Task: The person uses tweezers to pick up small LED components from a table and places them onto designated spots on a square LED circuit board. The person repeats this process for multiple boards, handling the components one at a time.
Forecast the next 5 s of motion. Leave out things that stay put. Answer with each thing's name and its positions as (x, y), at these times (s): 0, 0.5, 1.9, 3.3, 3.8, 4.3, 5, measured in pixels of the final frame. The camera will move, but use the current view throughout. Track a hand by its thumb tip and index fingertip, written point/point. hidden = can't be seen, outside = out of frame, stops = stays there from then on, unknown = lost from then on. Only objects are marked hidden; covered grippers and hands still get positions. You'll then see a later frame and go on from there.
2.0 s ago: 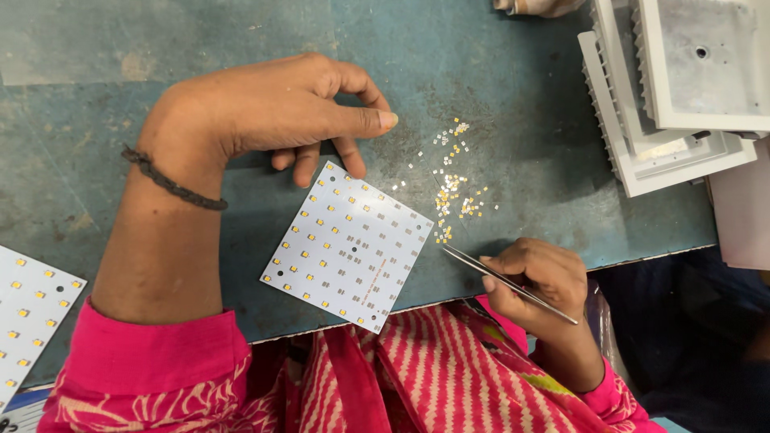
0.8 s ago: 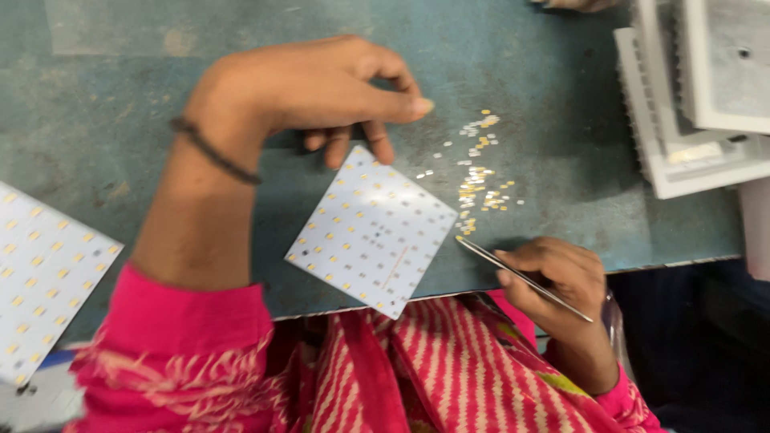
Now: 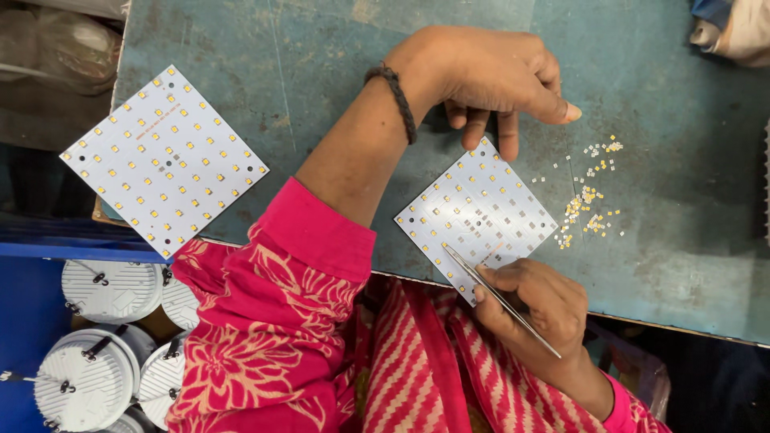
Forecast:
metal tweezers: (503, 302) (615, 298) (619, 316) (636, 301) (625, 306) (632, 307) (543, 268)
tiny yellow LED chip: hidden hidden hidden hidden (561, 249) (565, 249) (478, 219)
right hand: (477, 283)/(490, 275) (587, 275)/(595, 270) (588, 303)/(606, 297) (601, 277)/(611, 272) (599, 293)/(614, 280) (602, 288)/(617, 285) (514, 257)/(528, 249)

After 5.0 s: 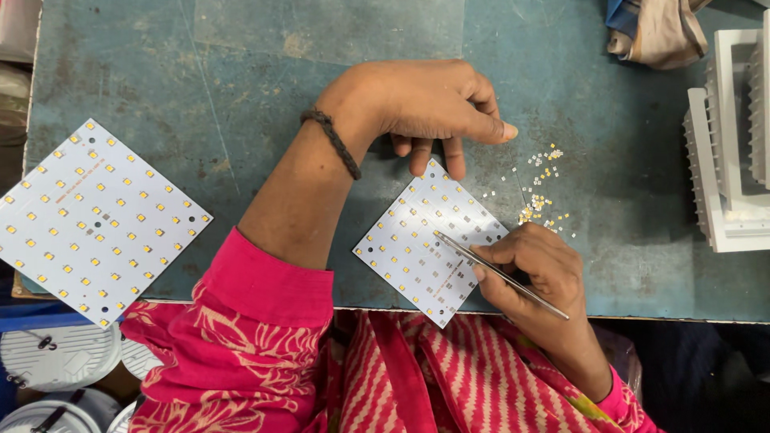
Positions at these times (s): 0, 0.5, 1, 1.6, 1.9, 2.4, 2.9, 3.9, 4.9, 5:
metal tweezers: (502, 275) (619, 272) (602, 287) (600, 285) (566, 279) (530, 267) (613, 256) (593, 266) (530, 278) (528, 279)
tiny yellow LED chip: hidden hidden hidden (535, 238) (495, 228) (465, 223) hidden hidden hidden hidden
left hand: (507, 139)/(485, 134) (508, 138)/(482, 139) (512, 135)/(484, 141) (510, 136)/(485, 140) (505, 140)/(485, 139) (505, 142)/(485, 139) (521, 148)/(495, 153) (521, 152)/(493, 156) stops
right hand: (473, 267)/(486, 258) (588, 254)/(593, 251) (574, 276)/(587, 270) (573, 273)/(585, 268) (536, 265)/(546, 259) (501, 259)/(512, 249) (589, 239)/(593, 234) (561, 251)/(570, 244) (504, 267)/(515, 257) (502, 266)/(513, 255)

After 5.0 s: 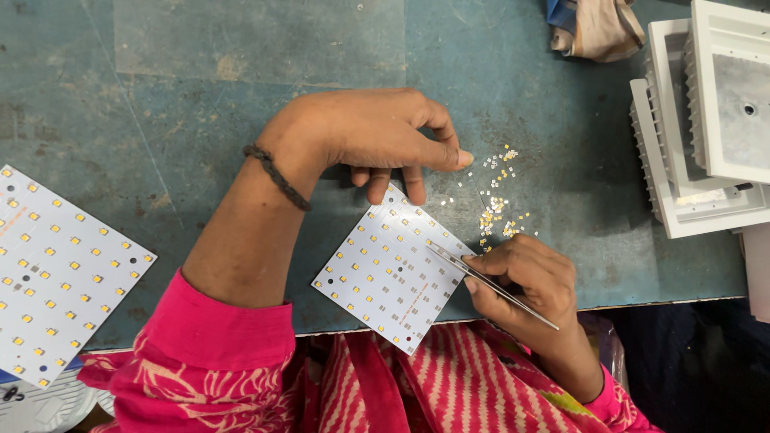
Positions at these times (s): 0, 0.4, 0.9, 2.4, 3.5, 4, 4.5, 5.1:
metal tweezers: (494, 286) (492, 283) (579, 268) (481, 289) (548, 264) (556, 265) (553, 265) (545, 288)
right hand: (468, 275)/(478, 264) (466, 274)/(478, 265) (549, 250)/(555, 243) (452, 284)/(464, 271) (525, 254)/(536, 242) (535, 249)/(543, 243) (533, 252)/(541, 245) (511, 269)/(518, 262)

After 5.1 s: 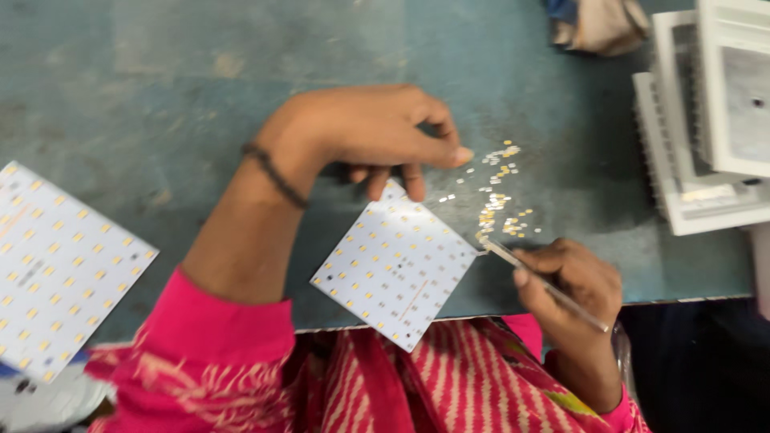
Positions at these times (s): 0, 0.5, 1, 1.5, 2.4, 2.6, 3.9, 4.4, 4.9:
metal tweezers: (545, 285) (480, 308) (489, 305) (583, 267) (578, 262) (566, 280) (575, 258) (575, 267) (524, 284)
right hand: (511, 266)/(519, 259) (451, 292)/(464, 284) (465, 292)/(477, 281) (565, 253)/(570, 246) (557, 247)/(564, 236) (534, 265)/(540, 255) (553, 246)/(562, 239) (546, 255)/(551, 245) (495, 276)/(505, 265)

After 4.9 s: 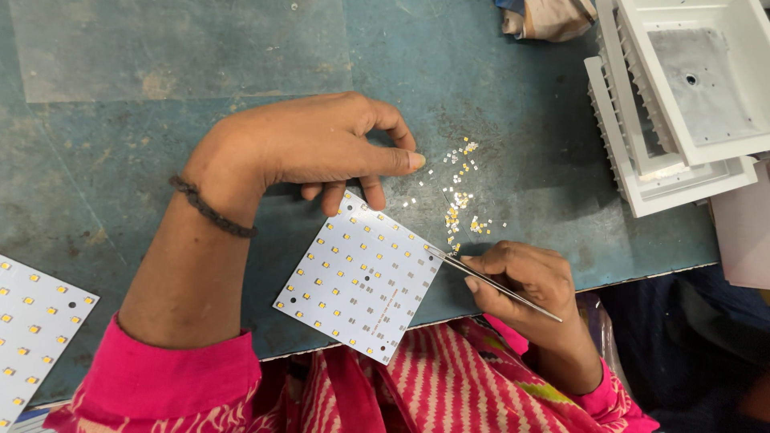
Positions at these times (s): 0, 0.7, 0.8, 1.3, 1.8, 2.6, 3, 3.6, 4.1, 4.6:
metal tweezers: (497, 285) (523, 262) (530, 258) (515, 266) (517, 269) (517, 288) (520, 289) (495, 286) (519, 273) (517, 279)
right hand: (468, 279)/(478, 267) (500, 251)/(509, 240) (507, 245)/(513, 235) (491, 255)/(500, 242) (490, 259)/(497, 246) (488, 279)/(499, 272) (490, 280)/(497, 271) (466, 279)/(481, 269) (491, 259)/(500, 251) (482, 266)/(493, 255)

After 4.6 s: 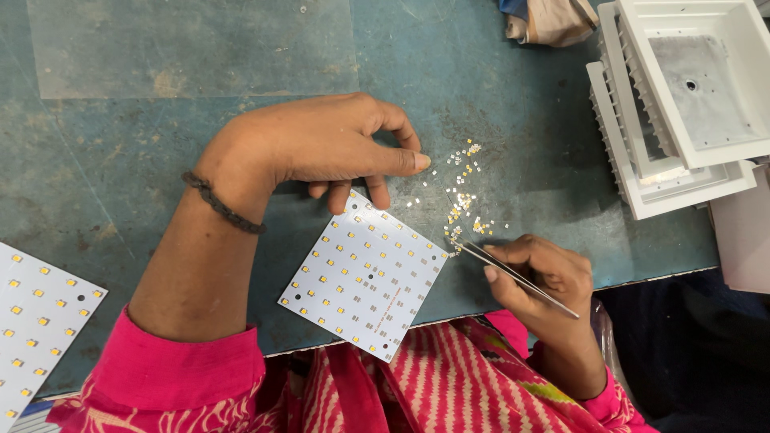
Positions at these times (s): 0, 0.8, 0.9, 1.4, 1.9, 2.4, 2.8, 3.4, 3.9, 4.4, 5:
metal tweezers: (520, 279) (491, 296) (493, 296) (521, 288) (525, 282) (524, 286) (504, 304) (521, 285) (526, 281) (499, 312) (562, 255)
tiny yellow LED chip: hidden hidden hidden hidden hidden (456, 247) (435, 268) hidden hidden hidden hidden
right hand: (485, 266)/(496, 255) (464, 288)/(475, 281) (465, 286)/(477, 280) (492, 278)/(499, 268) (499, 274)/(510, 261) (497, 275)/(510, 270) (475, 296)/(492, 292) (497, 278)/(509, 267) (499, 273)/(511, 262) (472, 303)/(487, 298) (540, 240)/(545, 234)

